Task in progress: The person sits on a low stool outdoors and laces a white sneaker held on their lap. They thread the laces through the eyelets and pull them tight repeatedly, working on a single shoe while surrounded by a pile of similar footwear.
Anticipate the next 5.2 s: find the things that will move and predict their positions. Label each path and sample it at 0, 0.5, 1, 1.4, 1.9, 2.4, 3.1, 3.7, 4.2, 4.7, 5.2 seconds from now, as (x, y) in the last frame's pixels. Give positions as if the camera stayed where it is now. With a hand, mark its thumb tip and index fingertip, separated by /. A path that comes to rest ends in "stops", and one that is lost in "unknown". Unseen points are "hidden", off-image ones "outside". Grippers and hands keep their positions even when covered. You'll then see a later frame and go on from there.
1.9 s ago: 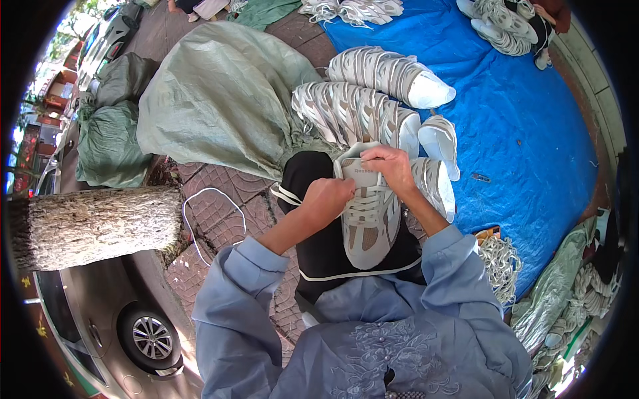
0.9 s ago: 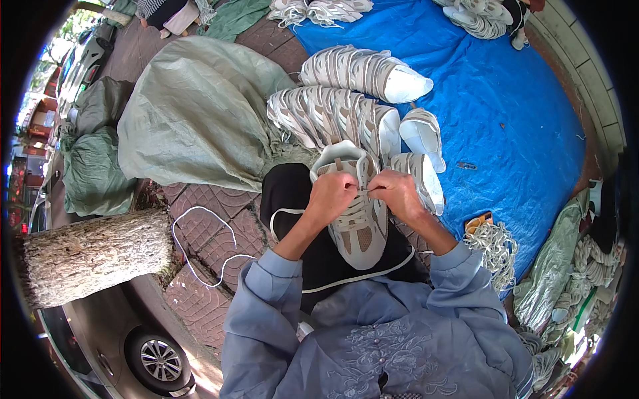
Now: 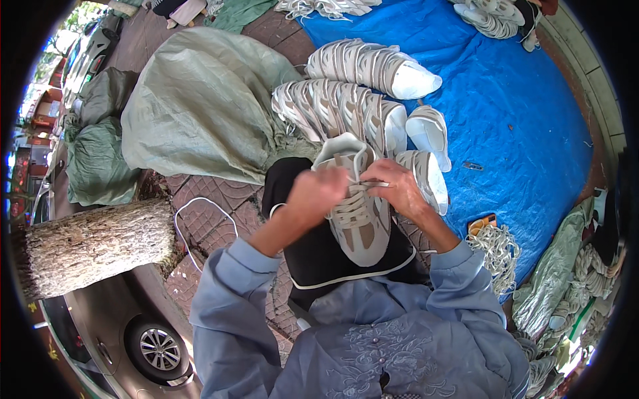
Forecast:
white shoelace: (351, 203) (337, 201) (344, 188) (347, 188) (347, 191) (350, 202) (350, 209) (346, 204) (345, 202) (348, 203) (348, 207)
left hand: (334, 180)/(334, 175) (278, 178)/(286, 171) (168, 183)/(170, 179) (149, 200)/(148, 195) (185, 192)/(190, 187) (324, 190)/(324, 189) (333, 203)/(331, 190) (322, 191)/(320, 192) (320, 189)/(317, 191) (336, 173)/(338, 171) (351, 179)/(353, 176)
right hand: (373, 191)/(371, 179) (355, 166)/(354, 173) (524, 98)/(516, 93) (532, 102)/(526, 100) (513, 112)/(507, 103) (351, 193)/(351, 188) (351, 201)/(350, 196) (369, 182)/(365, 176) (363, 187)/(360, 181) (367, 183)/(368, 181) (367, 183)/(368, 181)

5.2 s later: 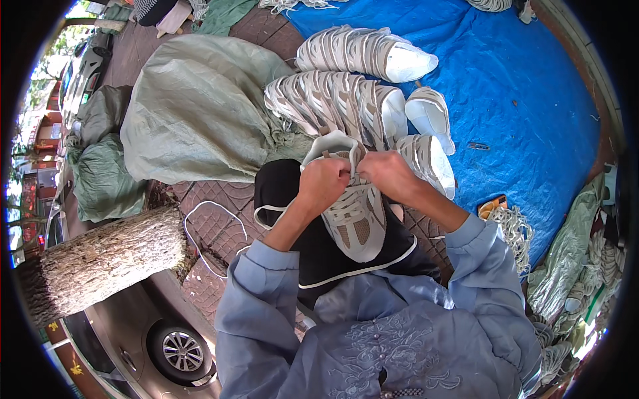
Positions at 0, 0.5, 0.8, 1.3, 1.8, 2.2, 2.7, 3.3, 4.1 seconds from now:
white shoelace: (345, 201) (344, 201) (340, 198) (324, 195) (333, 187) (333, 194) (340, 201) (342, 204) (336, 191)
left hand: (346, 173)/(348, 170) (344, 175)/(343, 172) (313, 206)/(319, 209) (222, 194)/(225, 189) (167, 197)/(169, 190) (297, 180)/(296, 175) (312, 188)/(309, 188) (319, 188)/(315, 184) (312, 140)/(315, 137)
right hand: (363, 176)/(364, 174) (358, 176)/(358, 170) (356, 179)/(355, 174) (376, 157)/(370, 158) (477, 77)/(467, 77) (329, 192)/(329, 186) (339, 199)/(336, 192) (343, 193)/(339, 190) (360, 170)/(361, 169)

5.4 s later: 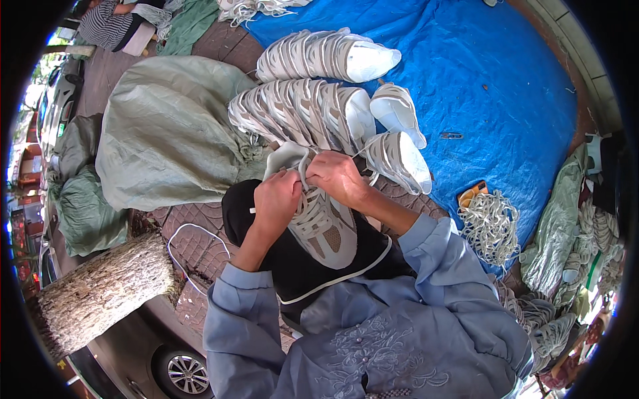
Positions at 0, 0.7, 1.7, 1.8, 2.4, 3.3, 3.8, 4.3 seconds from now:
white shoelace: (312, 209) (300, 203) (298, 206) (297, 206) (307, 215) (300, 212) (294, 209) (294, 209)
left hand: (297, 182)/(293, 184) (200, 146)/(197, 144) (175, 95)/(183, 93) (169, 93)/(177, 91) (297, 206)/(295, 196) (272, 177)/(268, 171) (267, 212)/(269, 207) (341, 269)/(349, 252)
right hand: (311, 181)/(312, 177) (322, 182)/(317, 170) (325, 191)/(317, 174) (325, 191)/(318, 174) (320, 202)/(314, 187) (314, 207)/(306, 202) (360, 153)/(356, 138) (420, 134)/(421, 134)

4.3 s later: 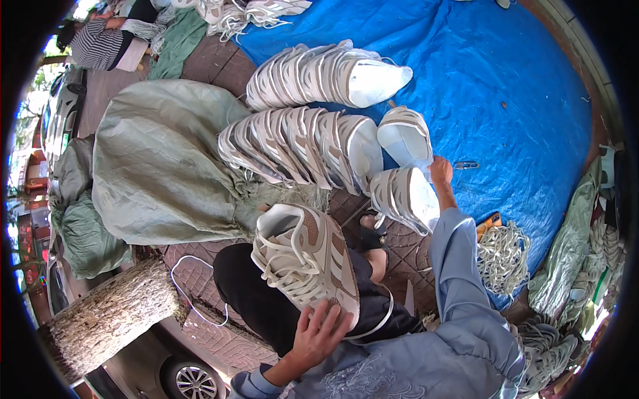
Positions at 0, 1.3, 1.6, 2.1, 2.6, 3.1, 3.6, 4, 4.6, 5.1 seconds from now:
white and beige sneaker upper: (406, 139) (295, 318) (277, 333) (277, 333) (277, 333) (277, 333) (277, 333) (277, 333) (286, 312) (287, 308)
white shoelace: (377, 325) (377, 325) (377, 325) (324, 358) (380, 252) (366, 257) (431, 316) (433, 304) (442, 286) (452, 275)
left hand: (338, 331)/(346, 318) (278, 275)/(287, 263) (302, 323)/(293, 312) (311, 367)/(311, 364) (261, 338)/(268, 337) (213, 327)/(219, 328) (293, 325)/(311, 329) (306, 309)/(318, 310) (330, 324)/(330, 312) (323, 331)/(323, 321)
right hand: (432, 162)/(433, 161) (314, 336)/(314, 331) (330, 332)/(330, 326) (328, 373)/(321, 361) (528, 175)/(522, 171) (557, 191)/(557, 186) (335, 343)/(319, 347) (323, 338)/(317, 337) (323, 293)/(320, 289) (324, 290)/(324, 287)

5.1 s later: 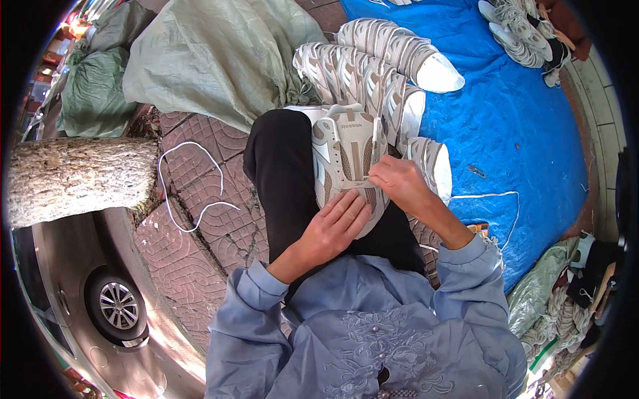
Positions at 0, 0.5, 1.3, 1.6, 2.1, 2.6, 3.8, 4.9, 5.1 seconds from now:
white and beige sneaker upper: (350, 168) (347, 167) (345, 168) (343, 166) (342, 170) (344, 169) (366, 162) (360, 163) (360, 164)
white shoelace: (484, 196) (480, 192) (478, 193) (477, 194) (475, 198) (421, 264) (500, 198) (500, 211) (503, 211)
left hand: (352, 228)/(366, 207) (355, 227)/(369, 205) (355, 226)/(368, 206) (351, 224)/(366, 205) (355, 226)/(370, 205) (354, 221)/(371, 205) (350, 180)/(352, 176) (361, 181)/(361, 170) (358, 182)/(358, 172)
right hand: (372, 180)/(375, 177) (371, 180)/(373, 177) (374, 174)/(376, 175) (365, 176)/(363, 174) (358, 183)/(360, 180) (341, 186)/(345, 180) (364, 175)/(362, 165) (372, 174)/(370, 159) (367, 177)/(365, 162)

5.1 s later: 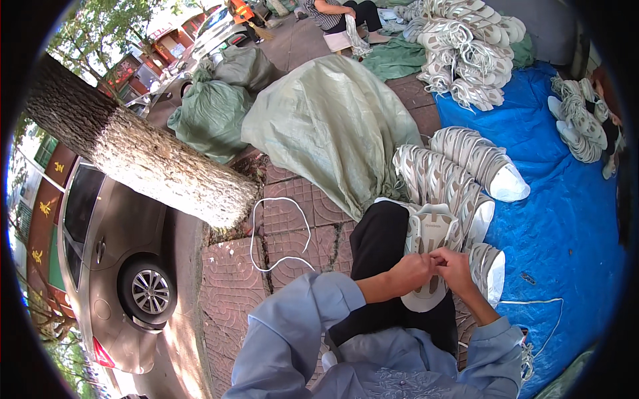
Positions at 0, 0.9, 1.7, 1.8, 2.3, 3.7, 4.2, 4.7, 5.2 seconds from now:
white shoelace: (527, 302) (524, 298) (414, 262) (413, 262) (412, 260) (457, 260) (440, 306) (434, 254) (422, 263)
left hand: (423, 271)/(425, 263) (396, 264)/(397, 261) (178, 206)/(179, 202) (144, 209)/(145, 204) (147, 217)/(145, 211) unknown
right hand: (431, 268)/(432, 255) (436, 271)/(439, 250) (448, 292)/(454, 281) (450, 282)/(452, 280) (442, 288)/(441, 271) unknown

